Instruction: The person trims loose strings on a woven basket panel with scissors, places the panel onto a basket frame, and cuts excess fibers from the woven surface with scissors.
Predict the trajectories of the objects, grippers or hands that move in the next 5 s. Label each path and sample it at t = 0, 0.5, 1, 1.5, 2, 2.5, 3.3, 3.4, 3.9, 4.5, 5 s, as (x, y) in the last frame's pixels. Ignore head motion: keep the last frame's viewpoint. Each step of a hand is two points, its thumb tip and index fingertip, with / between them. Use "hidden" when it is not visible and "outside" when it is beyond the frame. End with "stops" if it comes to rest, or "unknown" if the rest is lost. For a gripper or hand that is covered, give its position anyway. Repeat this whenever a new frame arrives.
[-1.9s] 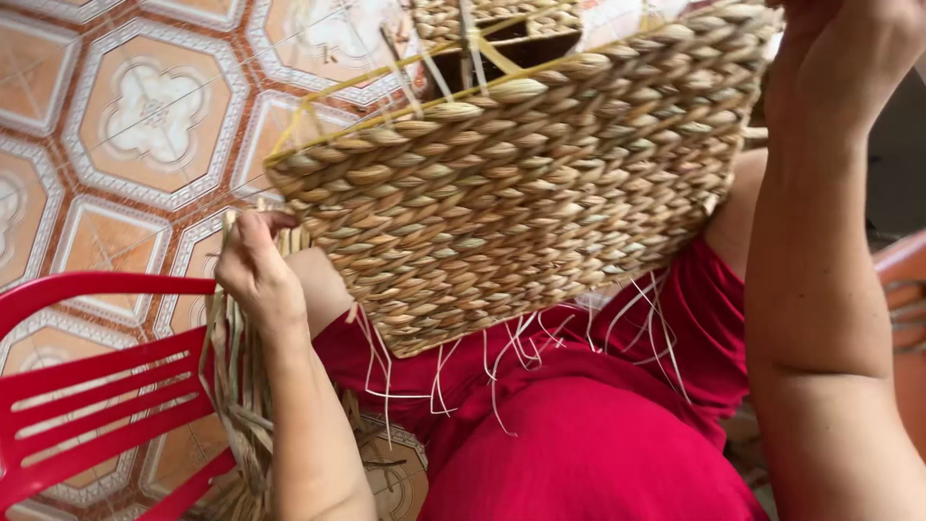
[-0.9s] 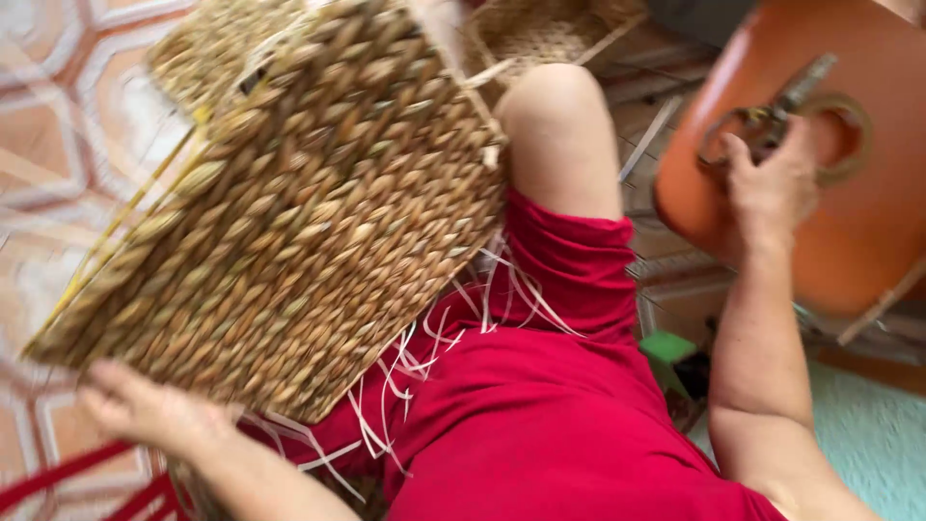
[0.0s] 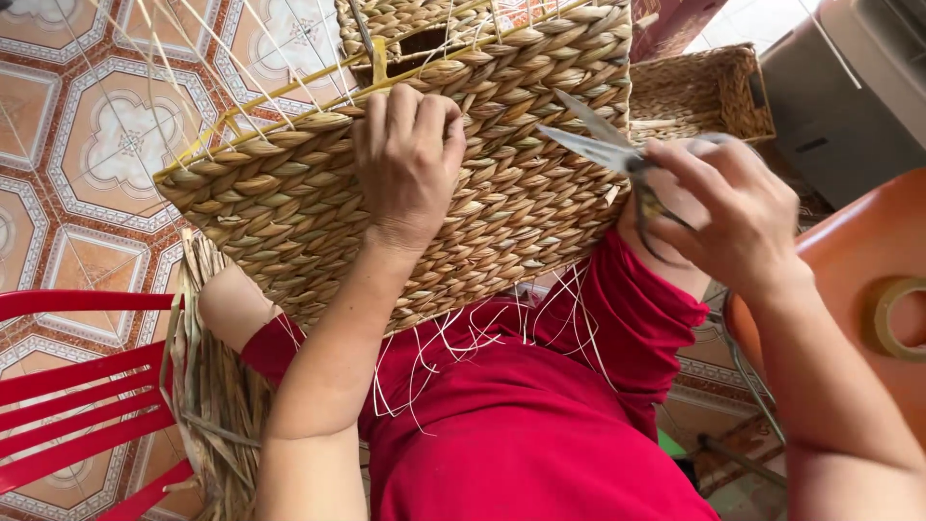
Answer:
woven basket panel with yellow wire frame: (420, 174) (412, 173) (399, 198) (381, 202) (381, 202) (381, 202) (466, 185) (473, 176) (497, 144) (498, 140) (507, 136)
metal scissors: (634, 164) (544, 127) (635, 100) (484, 207) (360, 282) (344, 287) (700, 159) (687, 154) (693, 149) (687, 161) (702, 175)
left hand: (462, 117)/(444, 120) (465, 96)/(449, 101) (196, 232)/(187, 234) (282, 304)/(260, 300) (269, 301)/(256, 312) (255, 297)/(248, 304) (328, 272)/(340, 271) (320, 253)/(333, 262) (324, 226)/(332, 242) (341, 209)/(321, 194) (449, 230)/(448, 216)
right hand: (650, 210)/(657, 146) (573, 169)/(551, 108) (615, 140)/(636, 86) (505, 229)/(480, 196) (391, 300)/(337, 273) (390, 298)/(333, 277) (680, 179)/(705, 156) (671, 168)/(692, 143) (662, 188)/(693, 154) (665, 194)/(694, 162) (674, 204)/(703, 169)

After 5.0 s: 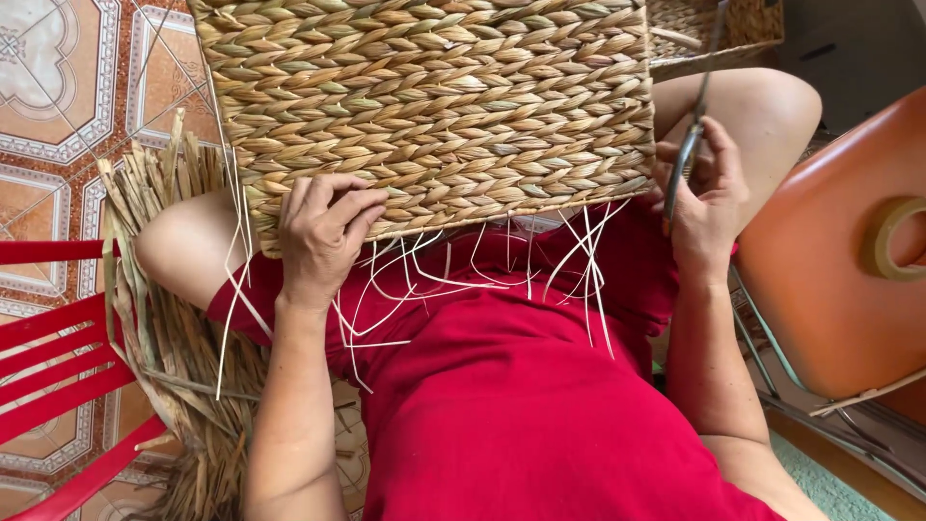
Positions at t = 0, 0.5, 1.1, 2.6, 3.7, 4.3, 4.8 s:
woven basket panel with yellow wire frame: (434, 101) (429, 118) (454, 97) (488, 65) (491, 59) (495, 56) (496, 44)
metal scissors: (694, 127) (481, 213) (434, 224) (686, 153) (679, 151) (711, 139) (694, 100)
left hand: (383, 210)/(379, 194) (353, 192)/(347, 194) (368, 206)/(364, 200) (523, 179)/(510, 170) stops
right hand: (657, 167)/(696, 121) (518, 251)/(500, 192) (469, 259)/(451, 204) (677, 204)/(716, 150) (669, 204)/(708, 153) (689, 185)/(719, 141) (711, 99)/(679, 125)

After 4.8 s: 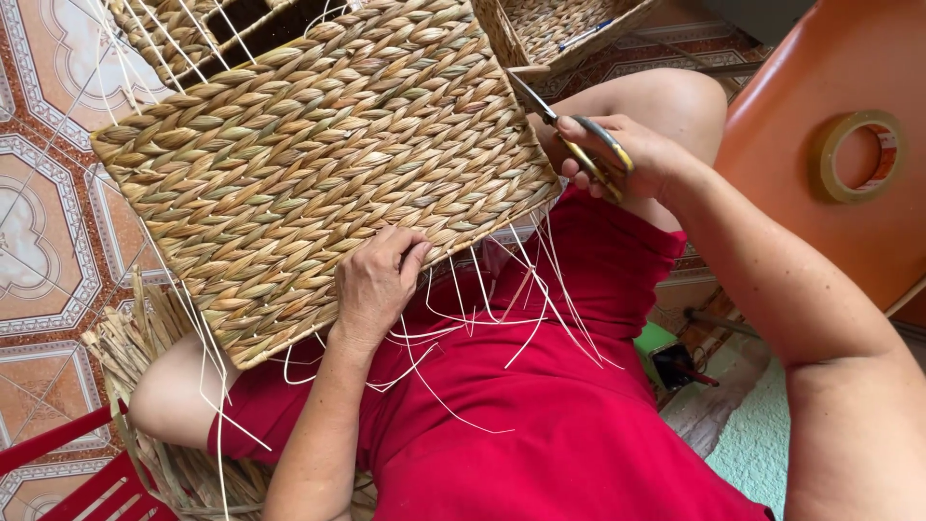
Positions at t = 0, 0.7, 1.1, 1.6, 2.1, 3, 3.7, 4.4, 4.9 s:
woven basket panel with yellow wire frame: (330, 177) (332, 174) (331, 178) (331, 179) (339, 182) (361, 178) (323, 157) (362, 147) (372, 151)
metal scissors: (557, 123) (539, 108) (517, 65) (505, 59) (521, 53) (509, 49) (656, 6) (547, 48) (490, 57)
long dried fiber strand: hidden hidden hidden hidden hidden hidden hidden (274, 143) (323, 200)
left hand: (428, 245)/(419, 244) (431, 247)/(422, 246) (430, 251)/(422, 250) (433, 252)/(424, 251) (433, 251)/(426, 251) (183, 237)/(178, 218) outside (196, 263)/(192, 254) (268, 273)/(250, 258)
right hand: (567, 119)/(559, 145) (548, 114)/(542, 137) (519, 69)/(521, 84) (508, 58)/(510, 77) (510, 59)/(515, 59) (518, 82)/(521, 47) outside (550, 51)/(527, 36) (501, 61)/(506, 17)

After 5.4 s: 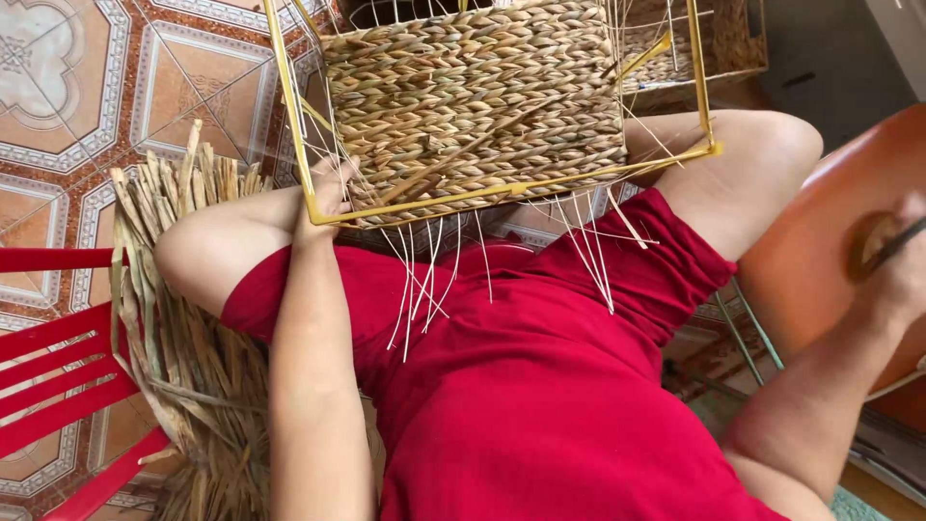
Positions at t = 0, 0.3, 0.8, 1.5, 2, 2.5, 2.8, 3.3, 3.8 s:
woven basket panel with yellow wire frame: (475, 104) (477, 104) (471, 114) (447, 100) (447, 117) (459, 100) (457, 92) (469, 99) (463, 106)
metal scissors: (789, 190) (868, 259) (811, 247) hidden hidden hidden hidden hidden hidden
long dried fiber strand: (470, 145) (470, 147) (465, 162) (406, 194) (413, 205) (424, 193) (431, 184) (469, 165) (466, 176)
left hand: (354, 161)/(344, 155) (360, 160)/(346, 145) (358, 167)/(351, 159) (355, 180)/(356, 167) (340, 196)/(351, 191) (354, 191)/(349, 176) (357, 196)/(347, 188) (365, 187)/(357, 171) (357, 197)/(339, 180)

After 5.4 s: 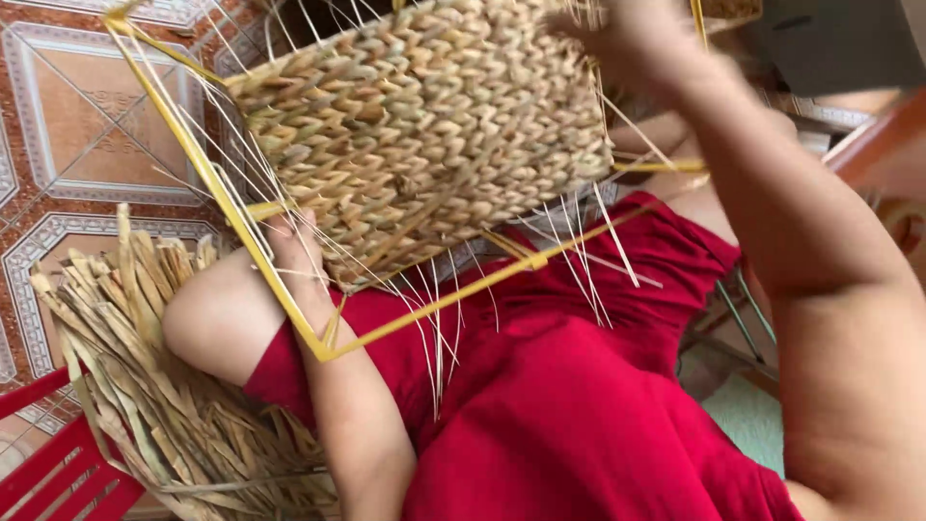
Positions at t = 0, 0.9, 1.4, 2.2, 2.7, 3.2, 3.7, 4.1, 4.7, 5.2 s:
woven basket panel with yellow wire frame: (427, 137) (416, 173) stops
metal scissors: hidden (818, 263) (680, 267) (401, 274) (386, 270) (383, 264) (431, 266) (399, 270) (428, 266) (425, 246)
long dried fiber strand: (441, 203) (419, 194) (419, 194) (418, 159) (400, 158) (396, 154) (408, 162) (382, 172) (326, 157) (383, 157)
left hand: (314, 217)/(291, 194) (88, 349)/(83, 339) (335, 349)/(349, 325) (330, 217)/(323, 205) (345, 225)/(337, 217) (340, 225)/(336, 217) (356, 231)/(340, 219) (340, 241)/(346, 243) (327, 212)/(309, 199) (356, 208)/(342, 203)
right hand: (577, 57)/(577, 6) (823, 275)/(817, 263) unknown

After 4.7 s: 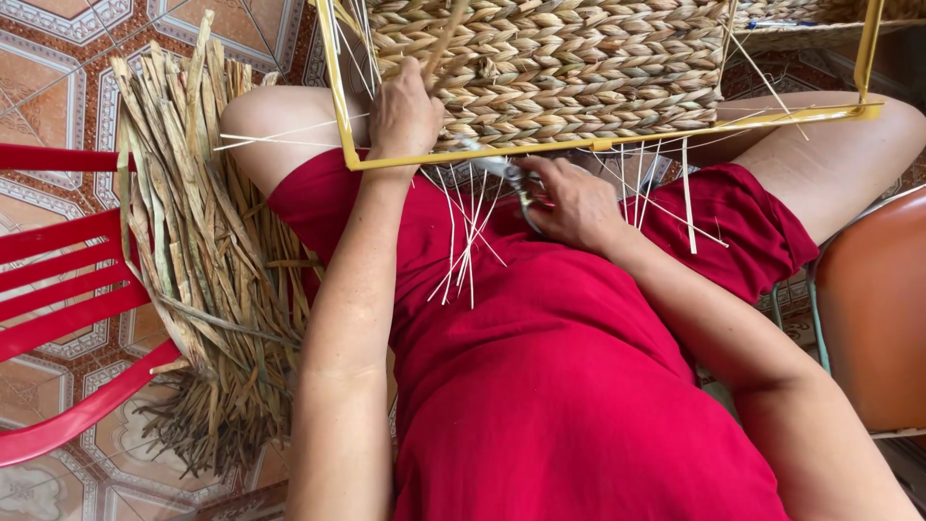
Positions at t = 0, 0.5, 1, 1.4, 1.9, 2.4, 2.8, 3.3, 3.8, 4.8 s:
metal scissors: (512, 172) (515, 153) (507, 154) (497, 145) (491, 146) (509, 166) (501, 163) (544, 177) (615, 201) (662, 47)
long dried fiber strand: (449, 32) (499, 54) (498, 56) (491, 55) (477, 42) (532, 69) (540, 69) (383, 219) (99, 220) (158, 196)
left hand: (430, 92)/(417, 73) (456, 100)/(444, 93) (453, 96)/(440, 103) (449, 94)/(432, 97) (435, 78)/(422, 72) (441, 133)/(437, 123) (447, 128)/(438, 124) (340, 265)/(356, 254) (186, 255)/(218, 233) outside
right hand: (526, 204)/(525, 165) (529, 195)/(541, 143) (517, 198)/(530, 140) (507, 191)/(516, 140) (507, 187)/(510, 142) (526, 207)/(525, 158) (521, 201)/(515, 155) (561, 206)/(556, 170) (626, 239)/(633, 199) (638, 92)/(658, 42)

